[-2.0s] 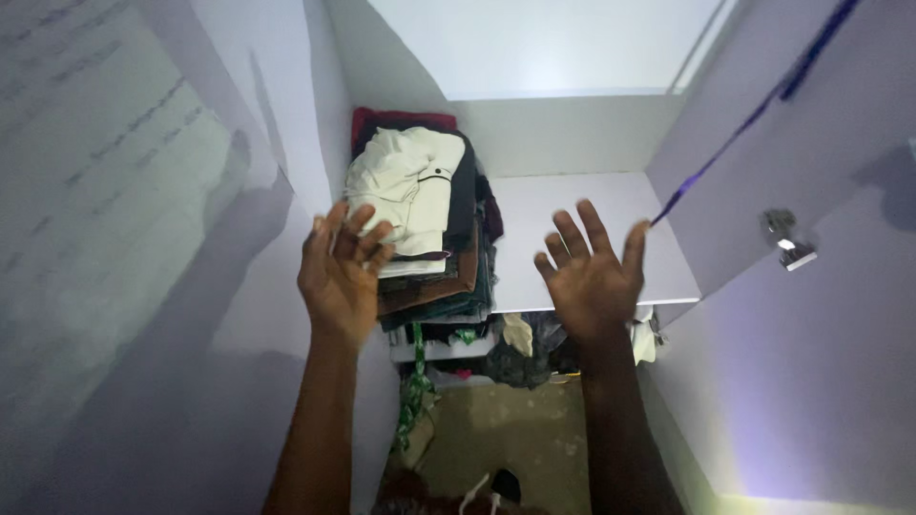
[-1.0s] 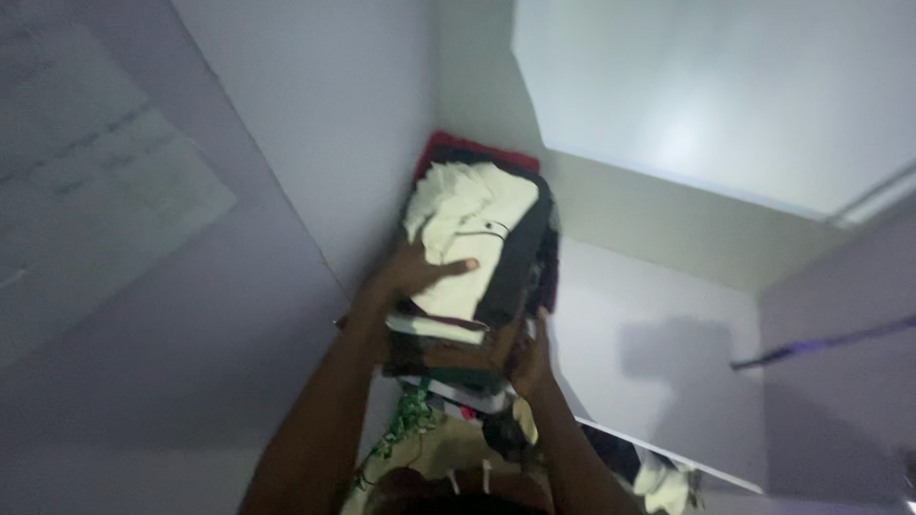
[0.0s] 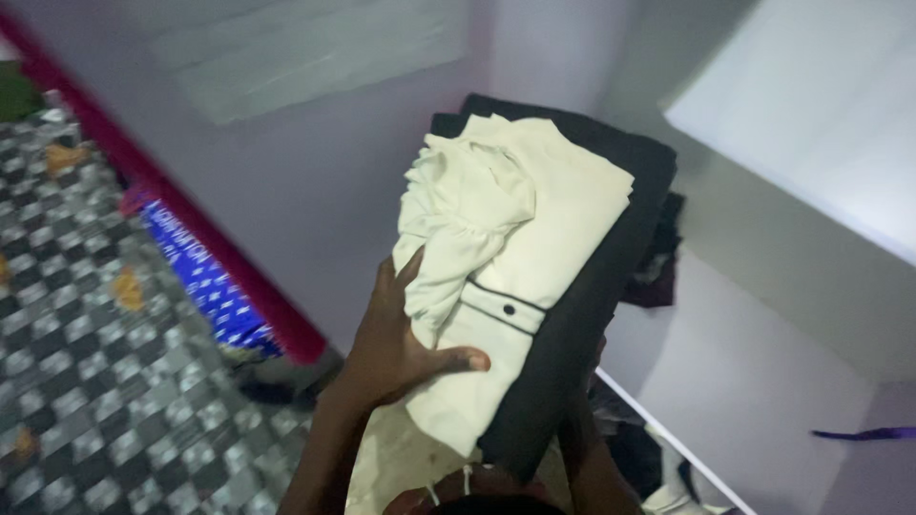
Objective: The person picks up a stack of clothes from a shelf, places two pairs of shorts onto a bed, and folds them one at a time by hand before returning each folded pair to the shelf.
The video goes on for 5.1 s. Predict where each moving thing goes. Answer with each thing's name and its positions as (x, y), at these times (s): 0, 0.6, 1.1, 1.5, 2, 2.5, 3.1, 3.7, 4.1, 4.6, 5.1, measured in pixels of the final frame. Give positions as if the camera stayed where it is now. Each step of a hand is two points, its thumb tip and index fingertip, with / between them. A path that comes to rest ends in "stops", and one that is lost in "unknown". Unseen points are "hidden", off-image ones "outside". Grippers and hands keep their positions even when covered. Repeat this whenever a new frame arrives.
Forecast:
stack of folded clothes with cream top: (522, 279) (248, 322) (146, 212) (135, 132) (146, 70) (132, 6) outside outside outside outside hidden
grey denim pants: hidden hidden hidden hidden hidden (236, 140) outside (253, 27) stops
left hand: (486, 366)/(416, 246) (107, 482)/outside outside outside outside outside outside outside outside outside outside
right hand: (590, 314)/(566, 298) (306, 305)/(316, 292) (247, 218)/(212, 212) (230, 152)/(201, 143) (190, 89)/(166, 75) (152, 11)/(134, 5) outside outside outside outside/(24, 12) outside

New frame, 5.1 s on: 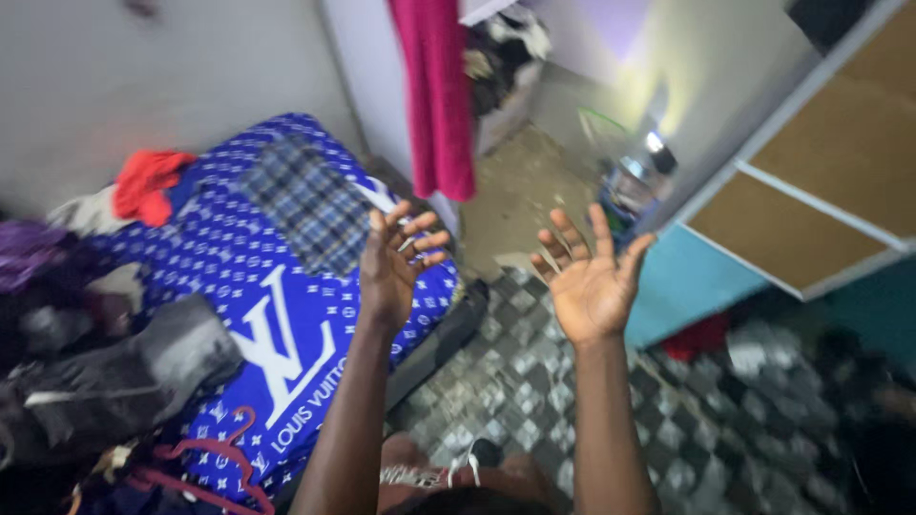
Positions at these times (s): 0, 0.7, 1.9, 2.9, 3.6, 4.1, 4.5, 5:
bundle of black and blue clothes: hidden outside outside outside outside (430, 48) (468, 96) (468, 182)
maroon trousers: hidden outside outside outside outside (411, 23) (395, 73) (389, 144)
left hand: (370, 220)/(408, 206) (488, 55)/(517, 51) outside outside outside outside outside (530, 2)/(514, 38)
right hand: (653, 241)/(592, 202) (720, 46)/(669, 42) outside outside outside outside outside (456, 55)/(452, 69)

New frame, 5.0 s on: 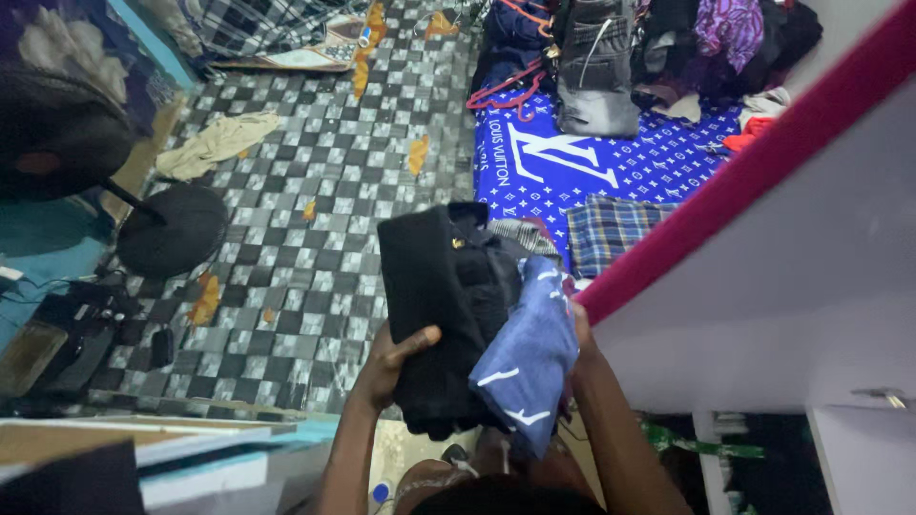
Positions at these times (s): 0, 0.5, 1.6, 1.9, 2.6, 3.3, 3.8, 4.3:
bundle of black and blue clothes: (472, 322) (469, 158) (502, 56) (511, 55) outside stops
maroon trousers: (541, 236) (511, 36) outside outside outside outside outside outside
grey denim pants: (595, 72) (595, 72) (595, 72) (595, 72) (595, 72) (603, 69) outside outside
left hand: (431, 335)/(435, 308) (393, 76)/(400, 65) outside outside outside (595, 3)/outside outside outside
right hand: (529, 305)/(525, 298) (509, 97)/(502, 94) outside outside outside outside outside outside

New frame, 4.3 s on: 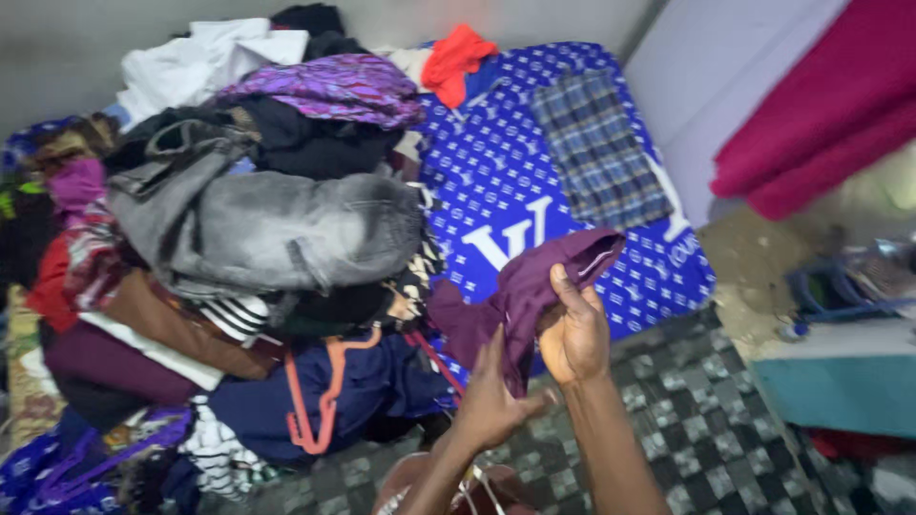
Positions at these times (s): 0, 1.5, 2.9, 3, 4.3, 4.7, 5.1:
maroon trousers: (522, 303) (633, 192) (492, 192) (488, 204) (501, 214) (526, 208) (556, 201)
dark red plastic hangers: (437, 358) (437, 358) (437, 358) (437, 358) (310, 257) stops
left hand: (544, 400)/(502, 322) (577, 57)/(572, 30) (491, 293)/(470, 291) (485, 301)/(473, 306) (450, 284)/(443, 277) (528, 296)/(518, 299) (552, 283)/(555, 284)
right hand: (560, 273)/(558, 252) (768, 83)/(762, 82) (520, 289)/(518, 290) (515, 300)/(514, 296) (534, 317)/(531, 314) (576, 305)/(566, 309) (608, 290)/(590, 291)

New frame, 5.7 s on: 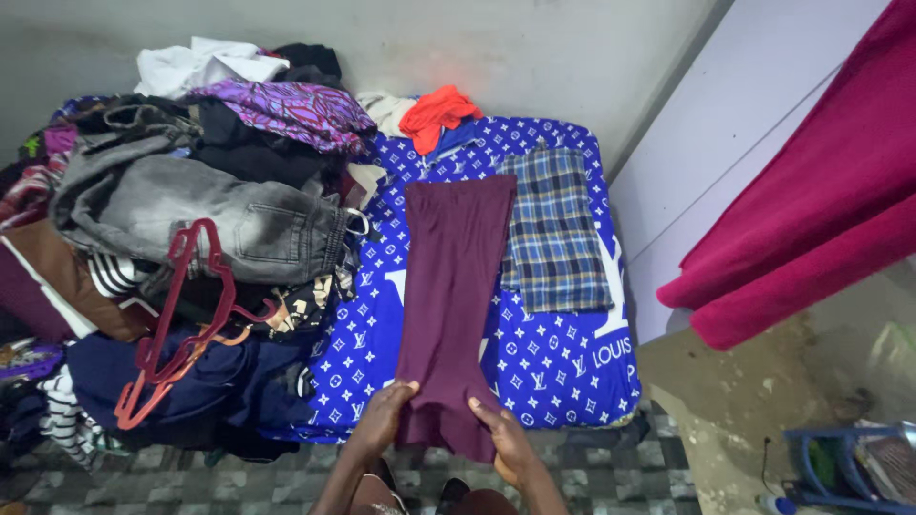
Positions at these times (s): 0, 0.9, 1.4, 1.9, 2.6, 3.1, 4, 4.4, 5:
maroon trousers: (451, 308) (421, 295) (416, 290) (435, 83) (442, 310) (448, 353) (447, 299) (443, 293) (449, 285)
left hand: (408, 388)/(417, 394) (381, 361)/(383, 369) (380, 379)/(388, 389) outside/(415, 15) (408, 377)/(396, 393) (415, 470)/(400, 489) (407, 310)/(399, 308) (407, 269)/(406, 276) (431, 233)/(428, 233)
right hand: (473, 404)/(461, 400) (430, 381)/(424, 381) (416, 392)/(410, 398) (508, 8)/(496, 10) (470, 389)/(468, 386) (475, 477)/(462, 478) (483, 320)/(492, 318) (477, 288)/(484, 292) (487, 286)/(489, 292)

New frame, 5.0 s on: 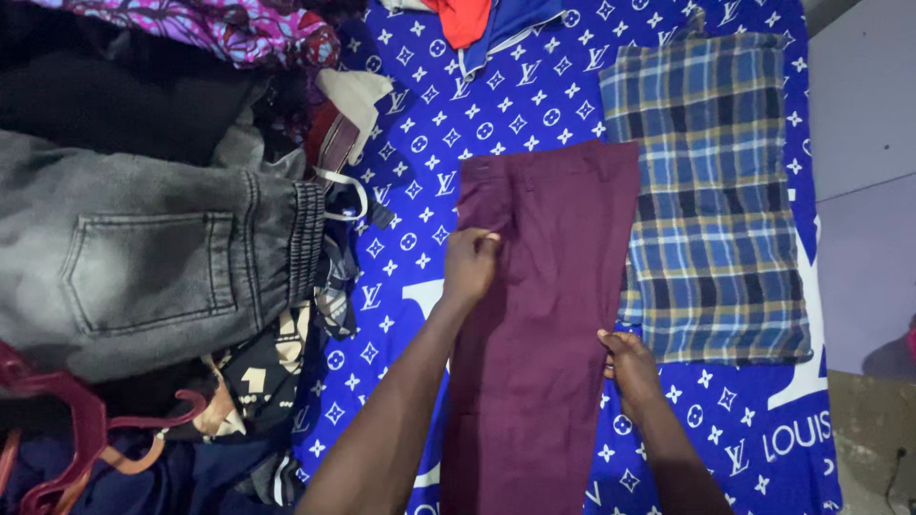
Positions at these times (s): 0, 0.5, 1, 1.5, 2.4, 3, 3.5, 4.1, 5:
maroon trousers: (532, 336) (539, 340) (535, 327) (532, 320) (542, 323) (546, 326) (537, 320) (543, 317) (539, 324)
left hand: (500, 237)/(491, 230) (518, 280)/(521, 232) (527, 296)/(526, 257) (520, 213)/(527, 169) (526, 252)/(534, 236) (516, 248)/(516, 242) (491, 233)/(489, 219) (510, 237)/(518, 211) (531, 257)/(526, 244)
right hand: (601, 334)/(601, 340) (596, 333)/(599, 343) (542, 228)/(585, 200) (530, 227)/(537, 206) (540, 248)/(545, 247) (533, 253)/(529, 252) (552, 245)/(549, 241) (533, 245)/(540, 231) (540, 240)/(541, 218)

